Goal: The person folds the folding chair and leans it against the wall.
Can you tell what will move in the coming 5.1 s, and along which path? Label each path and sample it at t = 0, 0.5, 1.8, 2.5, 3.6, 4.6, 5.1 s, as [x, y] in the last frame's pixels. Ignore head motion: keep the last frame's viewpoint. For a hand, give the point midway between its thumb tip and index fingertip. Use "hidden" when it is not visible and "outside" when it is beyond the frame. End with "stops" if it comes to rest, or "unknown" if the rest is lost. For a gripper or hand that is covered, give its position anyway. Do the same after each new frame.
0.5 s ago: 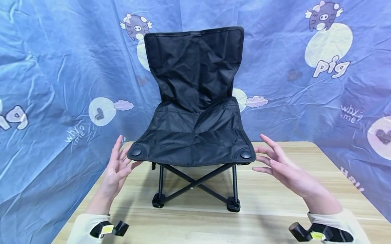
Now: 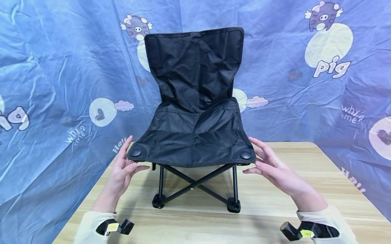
black folding chair: [195, 117] [196, 117] [195, 117] [197, 117] [201, 117] [203, 117] [205, 117]
left hand: [136, 149] [140, 150] [140, 150] [144, 145] [152, 137] [159, 132] [162, 129]
right hand: [257, 150] [256, 155] [256, 152] [255, 145] [256, 137] [257, 131] [256, 130]

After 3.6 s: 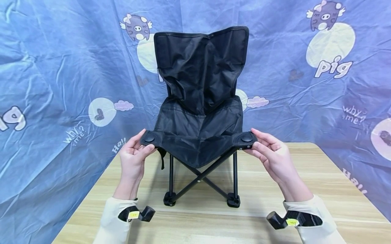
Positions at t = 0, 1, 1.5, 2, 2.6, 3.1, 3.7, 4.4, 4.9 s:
black folding chair: [201, 117] [204, 117] [205, 117] [207, 117] [209, 116] [210, 115] [211, 116] stops
left hand: [151, 138] [158, 132] [162, 130] [167, 127] [172, 123] [176, 119] [180, 119] [188, 117] [194, 116]
right hand: [258, 138] [258, 132] [258, 130] [258, 128] [259, 123] [259, 120] [258, 119] [253, 118] [250, 116]

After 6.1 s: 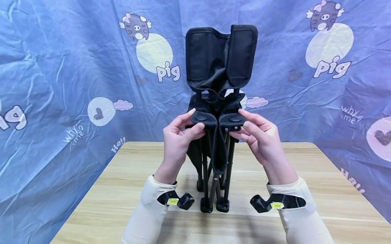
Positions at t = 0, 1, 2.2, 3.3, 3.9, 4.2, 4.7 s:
left hand: [204, 118] [206, 118] [181, 131] [183, 171] [197, 191] [201, 195] [205, 202]
right hand: [246, 117] [246, 117] [257, 142] [247, 172] [237, 191] [235, 194] [233, 200]

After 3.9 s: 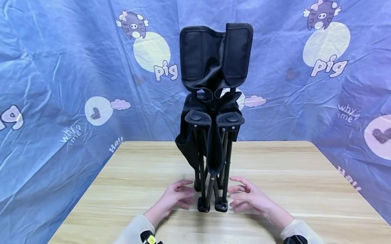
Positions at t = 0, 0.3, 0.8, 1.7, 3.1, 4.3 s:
left hand: [196, 190] [199, 194] [203, 201] [206, 206] [207, 198] [207, 188]
right hand: [236, 189] [233, 193] [231, 199] [228, 208] [226, 200] [225, 189]

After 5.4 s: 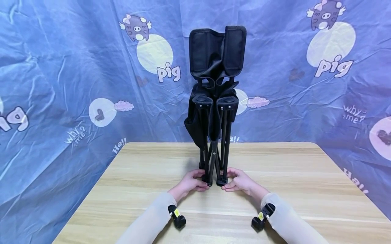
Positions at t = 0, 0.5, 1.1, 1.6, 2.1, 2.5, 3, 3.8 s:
black folding chair: [215, 106] [215, 104] [215, 102] [214, 101] [214, 99] stops
left hand: [210, 181] [210, 176] [210, 172] [210, 169] [210, 166] [210, 164] [210, 163] [209, 161]
right hand: [227, 182] [227, 179] [228, 175] [228, 171] [227, 168] [226, 166] [226, 163] [228, 162]

